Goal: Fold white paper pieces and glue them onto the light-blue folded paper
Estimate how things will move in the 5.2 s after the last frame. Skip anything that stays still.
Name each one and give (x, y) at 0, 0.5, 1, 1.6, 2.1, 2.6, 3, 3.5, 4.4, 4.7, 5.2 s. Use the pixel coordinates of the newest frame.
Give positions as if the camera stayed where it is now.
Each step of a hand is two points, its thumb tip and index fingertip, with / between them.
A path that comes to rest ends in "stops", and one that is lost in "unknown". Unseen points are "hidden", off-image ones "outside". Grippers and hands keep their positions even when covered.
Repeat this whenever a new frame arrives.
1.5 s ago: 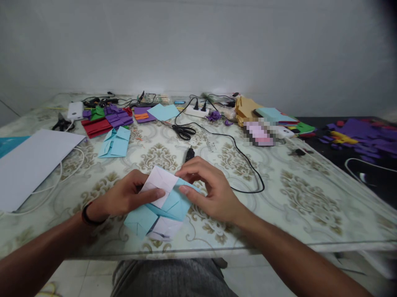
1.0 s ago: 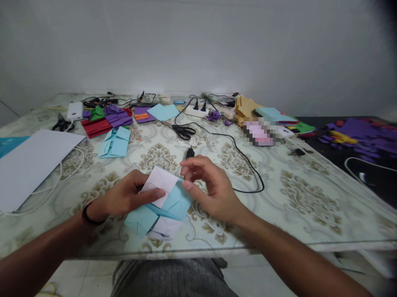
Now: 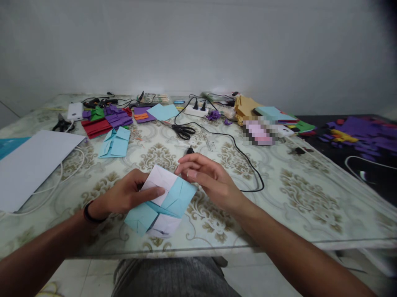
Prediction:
right hand: (187, 171)/(179, 163) (190, 168)/(180, 163) (192, 169)/(180, 163) (196, 168)/(182, 159) (198, 167)/(185, 156) (199, 167)/(185, 156) (199, 168)/(185, 155) (196, 168)/(184, 157) (187, 167)/(184, 166) (184, 170)/(183, 172) (179, 179)/(179, 181)

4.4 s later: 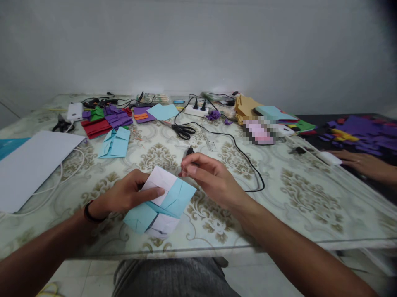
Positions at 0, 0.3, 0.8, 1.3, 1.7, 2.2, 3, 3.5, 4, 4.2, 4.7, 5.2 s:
light-blue and white folded paper square: (159, 203) (160, 204) (159, 206) (158, 207) (159, 206) (159, 206) (159, 206) (161, 208) (159, 210) (158, 210) (160, 213) (161, 210)
left hand: (164, 191)/(154, 202) (164, 192)/(151, 203) (166, 194)/(147, 204) (165, 195)/(147, 205) (165, 192)/(155, 203) (166, 191)/(153, 202) (165, 192)/(155, 204) (164, 198)/(153, 206) (163, 191)/(159, 204) (165, 189)/(158, 204) (169, 197)/(162, 206) (169, 194)/(162, 204)
right hand: (187, 167)/(184, 166) (184, 170)/(182, 172) (179, 179)/(179, 181) (183, 173)/(184, 181) (189, 161)/(187, 165) (184, 176)/(188, 170) (191, 165)/(191, 164) (195, 159)/(196, 174) (178, 175)/(176, 178) (173, 183)/(179, 193) (166, 192)/(183, 198) (167, 189)/(172, 194)

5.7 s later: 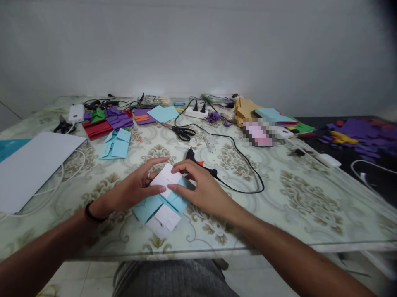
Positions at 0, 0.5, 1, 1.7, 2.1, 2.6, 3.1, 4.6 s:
light-blue and white folded paper square: (164, 200) (167, 202) (168, 203) (169, 203) (171, 199) (174, 196) (170, 199) (163, 179)
left hand: (167, 189)/(168, 162) (167, 195)/(170, 175) (167, 199)/(171, 176) (167, 196)/(174, 173) (162, 190)/(166, 190) (161, 187)/(164, 188) (164, 186)/(167, 182) (155, 163)/(151, 159)
right hand: (171, 184)/(171, 174) (173, 183)/(174, 173) (174, 184)/(173, 170) (180, 175)/(178, 170) (185, 169)/(183, 168) (188, 164)/(186, 166) (180, 174)/(180, 171) (172, 182)/(171, 183)

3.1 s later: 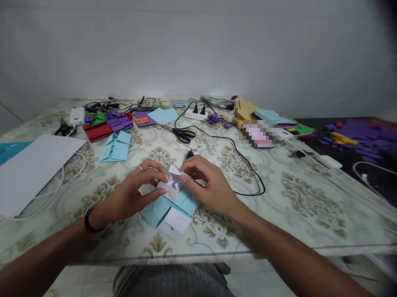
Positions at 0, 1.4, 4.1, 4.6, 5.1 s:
light-blue and white folded paper square: (171, 202) (163, 182) (144, 148) stops
white paper sheet: (35, 169) (35, 169) (35, 172) (42, 141) (53, 93)
black hot glue gun: (190, 154) (190, 154) (190, 154) (198, 167) (205, 150)
left hand: (164, 188)/(167, 185) (155, 166)/(151, 161) (49, 154)/(32, 158) unknown
right hand: (180, 177)/(180, 174) (172, 185)/(171, 186) (216, 123)/(218, 120) (202, 176)/(204, 168) (212, 155)/(208, 153)

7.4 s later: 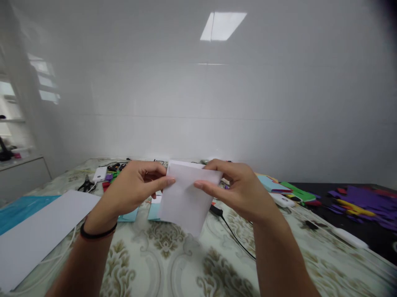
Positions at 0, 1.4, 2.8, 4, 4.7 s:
white paper sheet: (187, 195) (198, 188) (202, 194) (199, 196) (193, 175)
left hand: (177, 180)/(169, 188) (179, 173)/(179, 160) (179, 172)/(183, 161) (178, 167)/(174, 151) (181, 172)/(172, 185)
right hand: (194, 181)/(202, 181) (208, 168)/(207, 168) (209, 163)/(205, 170) (206, 161)/(208, 171) (207, 160)/(209, 167)

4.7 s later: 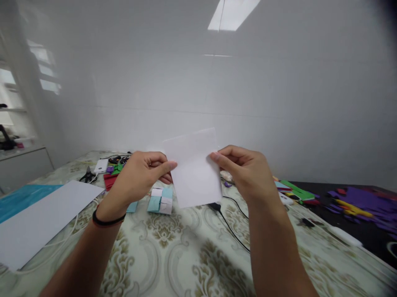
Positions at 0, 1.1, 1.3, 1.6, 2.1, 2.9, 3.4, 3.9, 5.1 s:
white paper sheet: (194, 168) (187, 156) (187, 157) (184, 153) (181, 150) (188, 164) (196, 176) (196, 194) (166, 174)
left hand: (182, 164)/(172, 177) (176, 165)/(172, 172) (177, 165)/(172, 173) (175, 163)/(169, 173) (171, 158)/(166, 170) (168, 151)/(165, 140) (177, 160)/(176, 151) (186, 170)/(185, 162) (151, 147)/(147, 150)
right hand: (209, 153)/(211, 161) (206, 159)/(210, 167) (204, 158)/(209, 166) (203, 162)/(207, 171) (204, 162)/(206, 171) (206, 159)/(207, 166) (204, 158)/(207, 167) (194, 169)/(199, 180) (210, 160)/(205, 161)

